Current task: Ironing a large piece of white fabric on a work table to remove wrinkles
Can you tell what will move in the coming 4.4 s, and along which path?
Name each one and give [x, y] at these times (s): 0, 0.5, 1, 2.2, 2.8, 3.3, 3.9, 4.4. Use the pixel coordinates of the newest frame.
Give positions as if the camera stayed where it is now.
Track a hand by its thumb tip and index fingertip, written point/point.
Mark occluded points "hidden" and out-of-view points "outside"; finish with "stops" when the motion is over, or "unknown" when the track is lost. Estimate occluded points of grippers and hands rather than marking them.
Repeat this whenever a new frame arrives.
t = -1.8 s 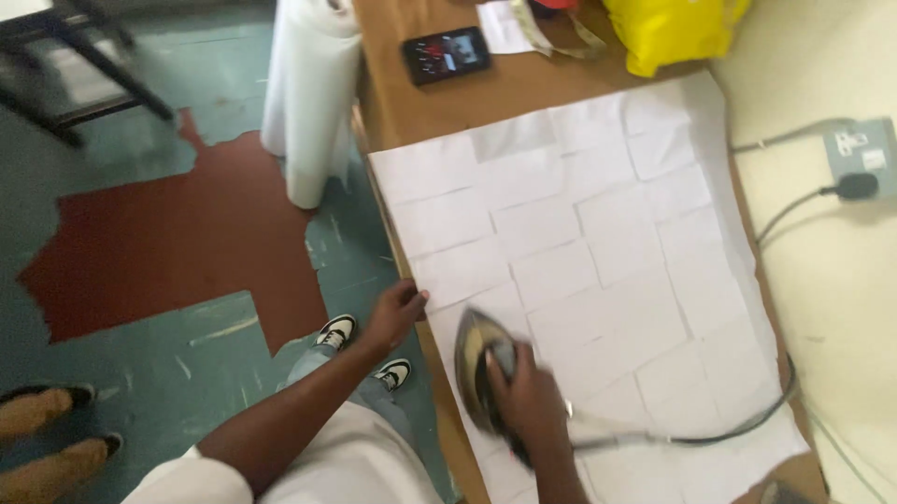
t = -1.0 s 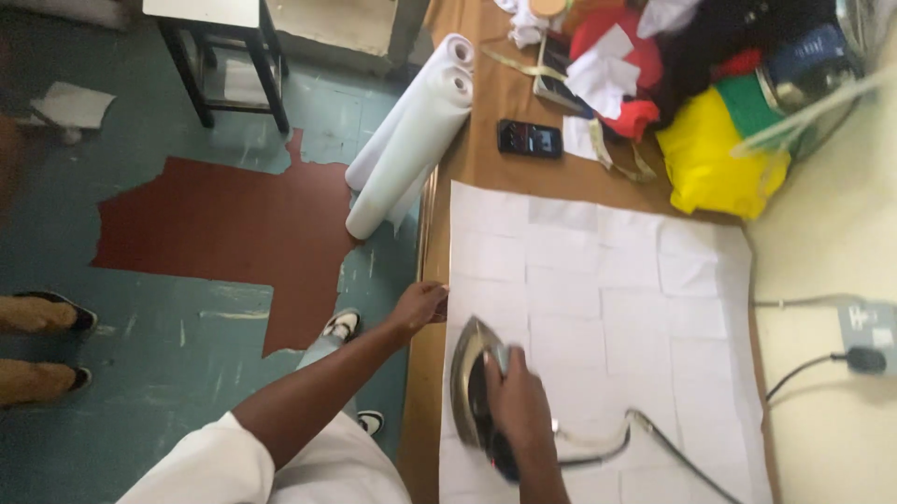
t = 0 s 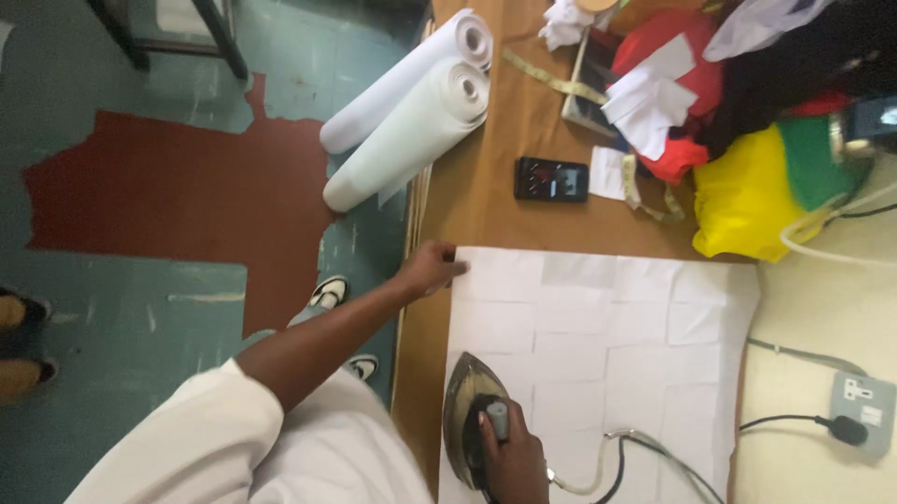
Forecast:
steam iron with black handle: [478, 423] [469, 346] [474, 408] [485, 335] [515, 401] [536, 449] [563, 406] [607, 385]
left hand: [467, 262]/[457, 272] [459, 255]/[447, 259] [468, 257]/[461, 253] [461, 249]/[458, 251] [468, 252]/[456, 250] [463, 252]/[446, 247] [577, 318]/[598, 301] [596, 325]/[615, 298]
right hand: [482, 411]/[494, 406] [469, 321]/[486, 320] [470, 408]/[486, 390] [449, 329]/[467, 296] unknown

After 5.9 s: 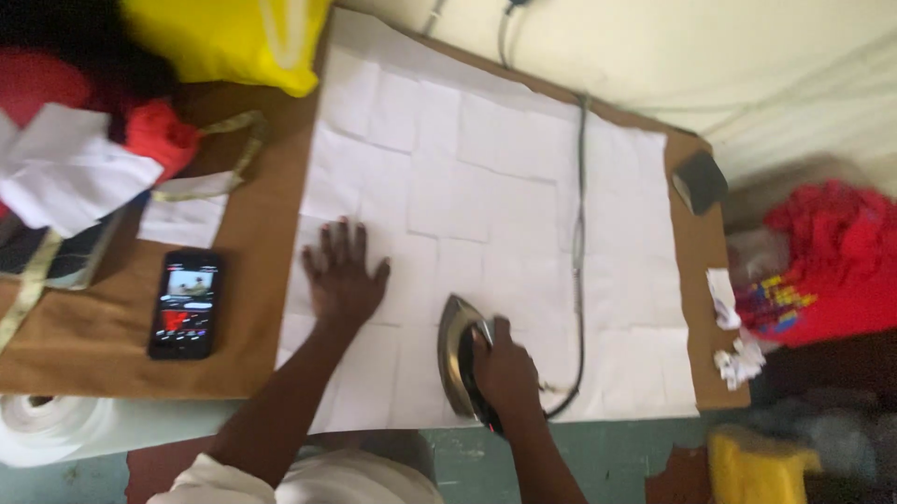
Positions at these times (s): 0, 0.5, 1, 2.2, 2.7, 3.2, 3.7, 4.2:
steam iron with black handle: [469, 361] [504, 321] [640, 384] [650, 349] [699, 298] [690, 291] [686, 206] [653, 217]
left hand: [388, 261]/[359, 223] [400, 269]/[373, 229] [405, 270]/[384, 233] [416, 269]/[389, 231] [397, 271]/[382, 233] [628, 315]/[610, 285] [635, 311]/[628, 279] [636, 294]/[632, 261]
right hand: [476, 335]/[495, 326] [496, 305]/[484, 281] [638, 404]/[618, 386] [663, 331]/[663, 310] [717, 277]/[722, 256] [700, 267]/[692, 246] [699, 182]/[711, 160] [664, 184]/[663, 173]

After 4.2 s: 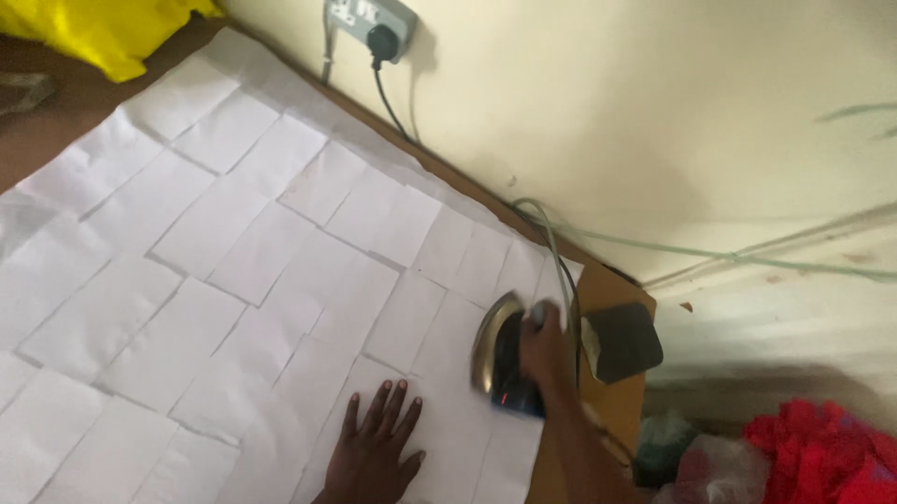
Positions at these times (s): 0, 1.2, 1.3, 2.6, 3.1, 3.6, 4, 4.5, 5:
steam iron with black handle: [509, 356] [535, 272] [543, 271] [544, 321] [553, 313] [534, 296] [490, 340] [501, 264] [486, 248]
right hand: [530, 318]/[538, 304] [552, 230]/[566, 229] [563, 241]/[565, 240] [561, 321]/[569, 291] [565, 310]/[573, 277] [550, 249]/[562, 255] [498, 293]/[510, 293] [509, 218]/[526, 213] [493, 206]/[508, 202]

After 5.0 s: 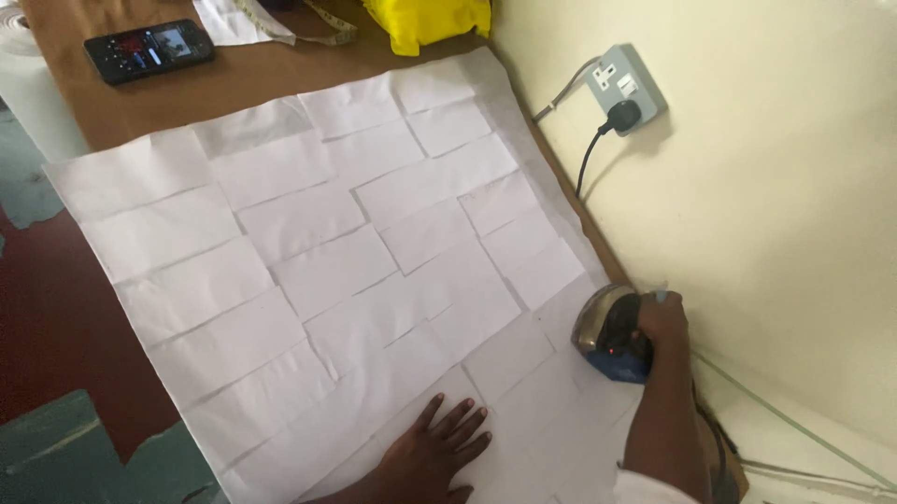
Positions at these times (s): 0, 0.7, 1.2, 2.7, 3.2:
steam iron with black handle: [614, 333] [605, 332] [593, 308] [594, 371] [610, 376]
right hand: [647, 300]/[658, 303] [629, 300]/[625, 312] [624, 269]/[629, 274] [628, 332]/[639, 342] [642, 341]/[653, 352]

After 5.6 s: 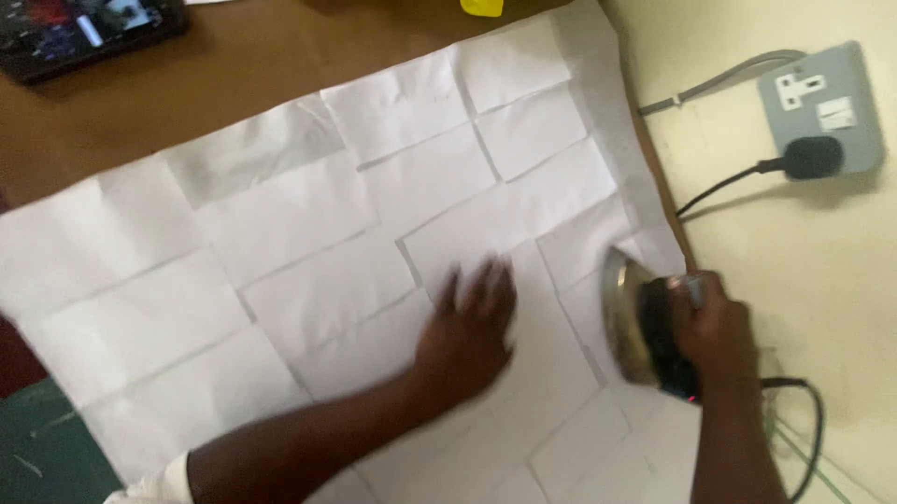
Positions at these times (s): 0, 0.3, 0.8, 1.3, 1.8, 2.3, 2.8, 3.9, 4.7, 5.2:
steam iron with black handle: [649, 325] [667, 263] [647, 207] [636, 194] [625, 177] [633, 187] [652, 220] [677, 318] [703, 385] [683, 416]
left hand: [506, 347]/[517, 289] [504, 292]/[507, 227] [509, 285]/[509, 221] [508, 289]/[508, 222] [506, 290]/[508, 224] [501, 289]/[503, 221] [500, 287]/[502, 222] [515, 292]/[513, 228] stops
right hand: [677, 277]/[691, 277] [694, 223]/[711, 241] [670, 163]/[699, 177] [668, 151]/[687, 152] [656, 121]/[670, 129] [667, 111]/[682, 138] [692, 157]/[708, 182] [717, 269]/[732, 291] [748, 342]/[759, 370] [735, 370]/[720, 407]

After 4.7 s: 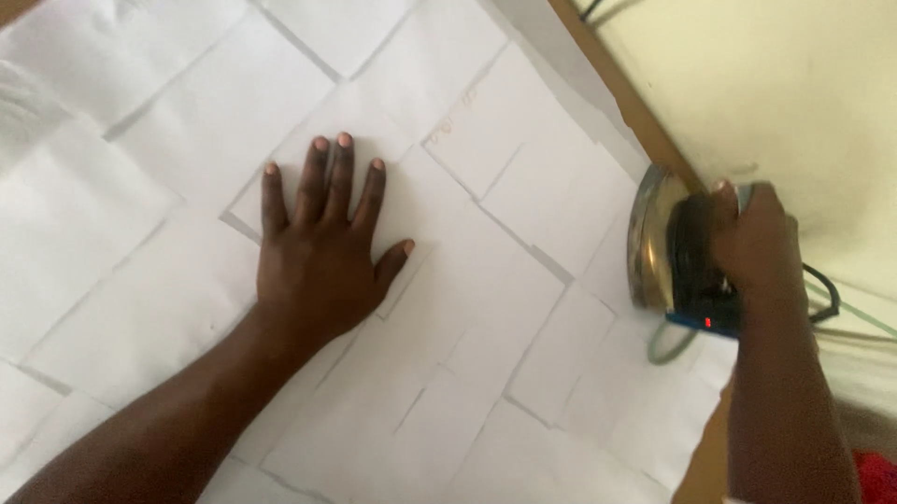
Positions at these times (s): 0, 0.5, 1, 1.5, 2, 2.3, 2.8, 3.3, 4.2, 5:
steam iron with black handle: [683, 252] [665, 299] [597, 308] [498, 246] [445, 26] outside outside outside outside [599, 454]
left hand: [413, 242]/[382, 157] [411, 247]/[375, 161] [406, 250]/[372, 164] [392, 241]/[368, 173] [405, 240]/[362, 158] [410, 242]/[359, 154] [447, 250]/[391, 157] [406, 240]/[359, 150] [331, 180]/[273, 74] [419, 358]/[377, 298]
right hand: [721, 186]/[741, 213] [711, 227]/[703, 275] [654, 244]/[648, 242] [504, 141]/[517, 135] outside outside outside outside outside [662, 474]/[656, 458]

